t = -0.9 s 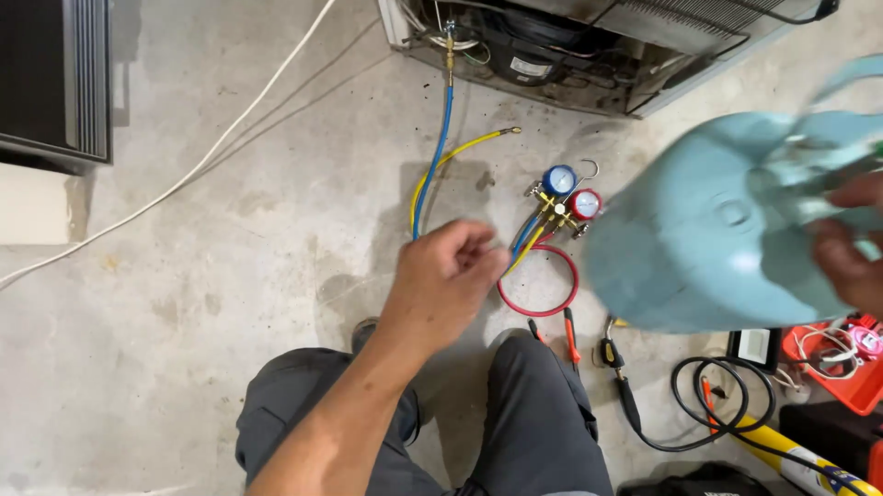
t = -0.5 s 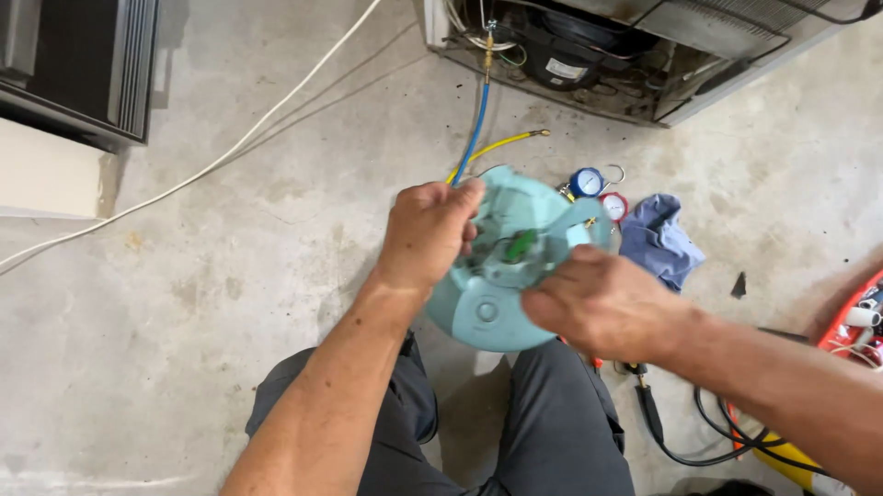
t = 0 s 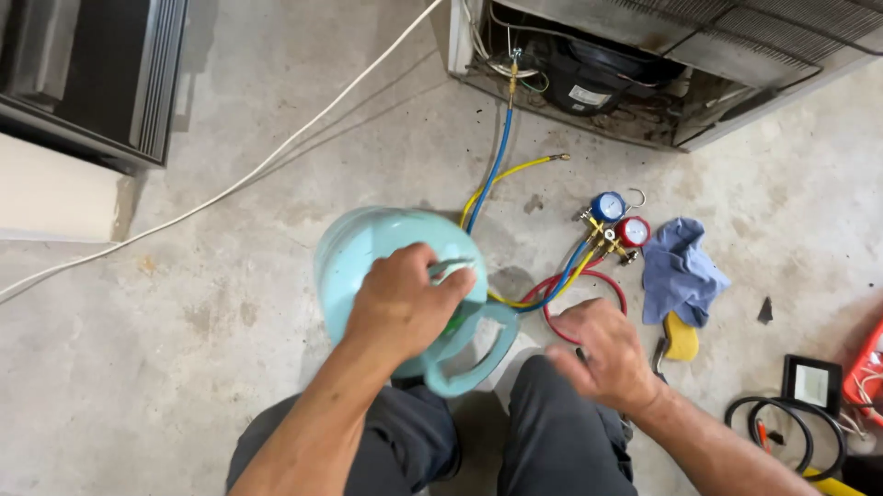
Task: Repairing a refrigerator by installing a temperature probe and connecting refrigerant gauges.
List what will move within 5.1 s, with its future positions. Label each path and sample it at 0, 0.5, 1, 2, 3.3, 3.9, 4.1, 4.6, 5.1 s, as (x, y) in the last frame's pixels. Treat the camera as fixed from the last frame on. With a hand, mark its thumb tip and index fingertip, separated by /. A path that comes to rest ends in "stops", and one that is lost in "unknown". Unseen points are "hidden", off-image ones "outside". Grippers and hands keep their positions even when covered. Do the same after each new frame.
teal refrigerant tank: (397, 287) (384, 287) (385, 286) (408, 322) (412, 317) (417, 317) (418, 317) (426, 319) (429, 321)
yellow charging hose: (470, 207) (470, 207) (458, 218) (579, 417) (580, 355) (604, 356) (621, 364) (632, 349) (644, 373)
left hand: (465, 273)/(438, 285) (429, 320)/(395, 334) (435, 327)/(400, 337) (448, 285)/(428, 311) (463, 289)/(439, 304) (468, 290)/(447, 291) (471, 294)/(450, 294) (485, 305)/(462, 309) (487, 304)/(464, 307)
right hand: (542, 354)/(548, 329) (509, 182)/(519, 167) (535, 190)/(539, 199) (575, 330)/(546, 323) (455, 321)/(454, 326) (450, 332)/(447, 328) (453, 336)/(457, 334) (464, 342)/(482, 348) (464, 339)/(480, 349)

